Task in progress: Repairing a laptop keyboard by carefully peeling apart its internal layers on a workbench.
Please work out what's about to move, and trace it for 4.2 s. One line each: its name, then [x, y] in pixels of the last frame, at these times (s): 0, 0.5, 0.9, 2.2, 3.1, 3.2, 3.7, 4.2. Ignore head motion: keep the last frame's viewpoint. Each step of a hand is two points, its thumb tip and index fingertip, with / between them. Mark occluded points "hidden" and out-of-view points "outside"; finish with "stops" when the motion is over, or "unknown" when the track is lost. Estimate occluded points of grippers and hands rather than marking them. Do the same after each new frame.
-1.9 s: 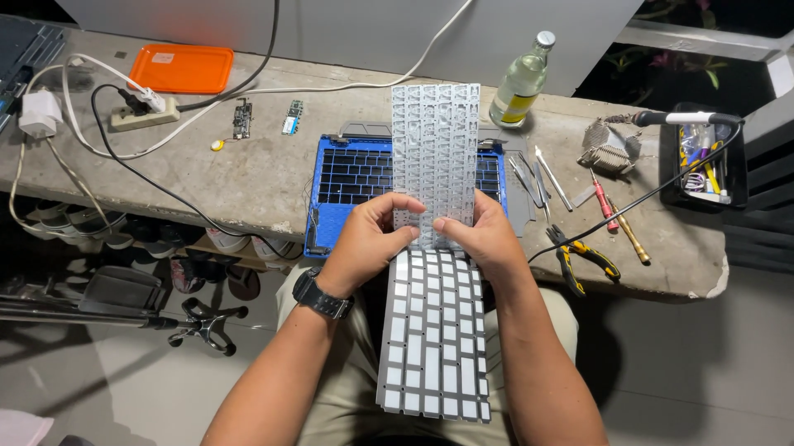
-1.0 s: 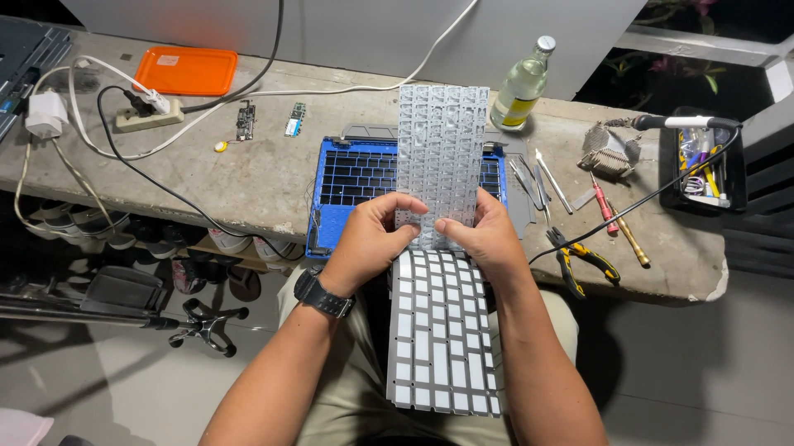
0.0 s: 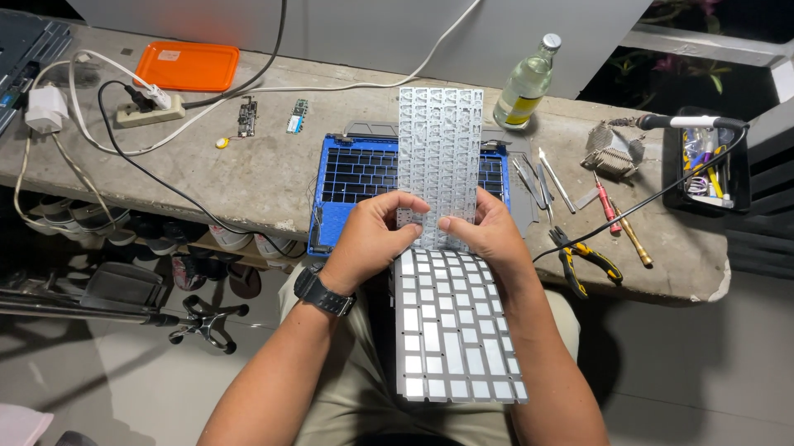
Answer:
right hand: [431, 223]/[438, 194] [430, 222]/[438, 196] [435, 220]/[441, 199] [435, 227]/[437, 201] [437, 228]/[437, 207] [436, 228]/[436, 207] [438, 226]/[434, 207] [436, 226]/[428, 212]

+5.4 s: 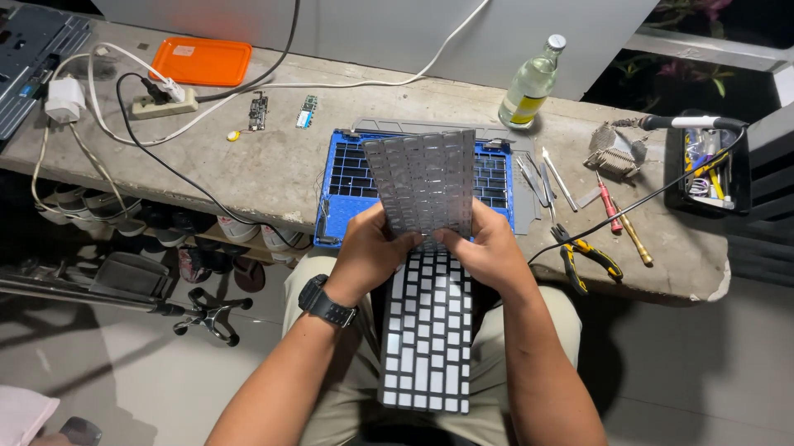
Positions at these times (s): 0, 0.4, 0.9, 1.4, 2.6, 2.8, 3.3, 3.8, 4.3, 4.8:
left hand: [421, 236]/[420, 215] [423, 227]/[421, 202] [418, 212]/[412, 194] [425, 223]/[426, 204] [422, 227]/[424, 208] stops
right hand: [437, 233]/[434, 213] [438, 224]/[442, 201] [445, 224]/[466, 191] [438, 233]/[438, 221] [435, 237]/[433, 232] stops

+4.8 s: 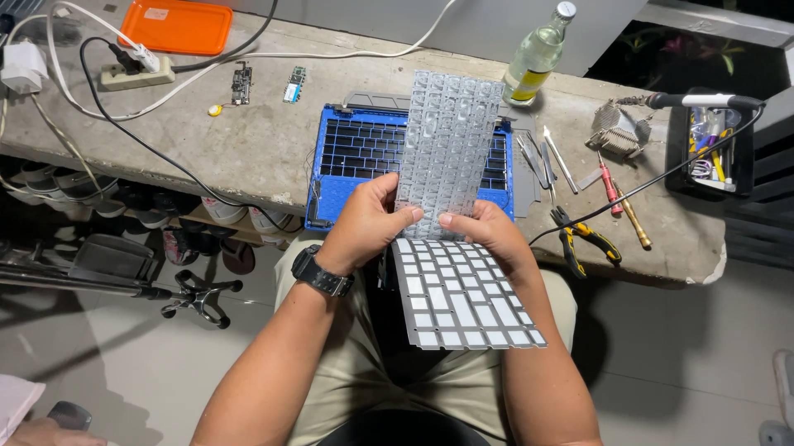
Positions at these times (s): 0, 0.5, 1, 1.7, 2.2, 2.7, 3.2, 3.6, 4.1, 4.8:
left hand: [421, 213]/[423, 189] [417, 217]/[421, 195] [420, 218]/[426, 191] [418, 217]/[420, 199] [422, 215]/[422, 200] [417, 217]/[418, 202] [420, 219]/[422, 200] [418, 218]/[422, 199] [413, 218]/[416, 204] [413, 221]/[414, 208]
right hand: [438, 223]/[433, 212] [438, 225]/[429, 211] [426, 230]/[421, 206] [422, 231]/[415, 207] [428, 230]/[422, 212] [421, 232]/[416, 205] [424, 233]/[422, 204] [426, 232]/[424, 203] [424, 231]/[420, 210] [426, 233]/[418, 217]

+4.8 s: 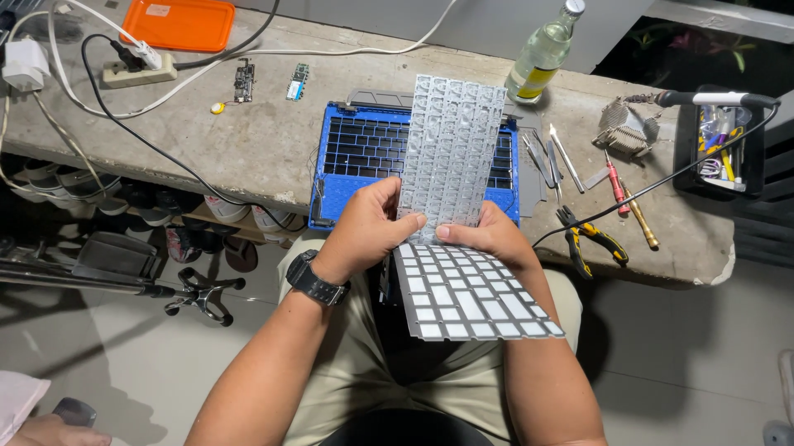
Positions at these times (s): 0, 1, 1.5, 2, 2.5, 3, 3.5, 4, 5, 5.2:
left hand: [419, 219]/[420, 206] [413, 222]/[421, 203] [417, 223]/[423, 204] [416, 230]/[424, 210] [417, 234]/[424, 219] stops

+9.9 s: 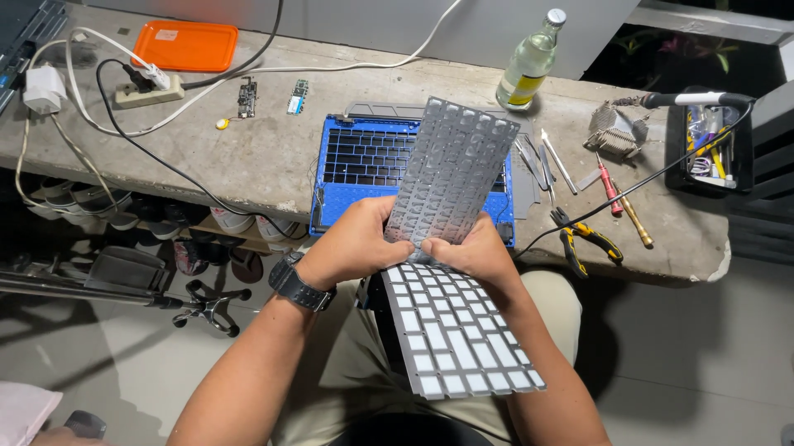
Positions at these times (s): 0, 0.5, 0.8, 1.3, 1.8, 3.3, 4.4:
laptop keyboard with peeling backlight sheet: [429, 234] [429, 236] [428, 236] [430, 237] [426, 238] [432, 236] [430, 172]
left hand: [408, 246]/[420, 231] [404, 248]/[415, 233] [403, 247]/[416, 232] [406, 248]/[420, 231] [397, 250]/[412, 232] [402, 249]/[417, 225] [437, 198]/[438, 172]
right hand: [420, 245]/[419, 222] [419, 249]/[415, 223] [420, 249]/[416, 222] [418, 250]/[416, 220] [415, 248]/[413, 224] [421, 248]/[416, 223] [541, 156]/[484, 165]

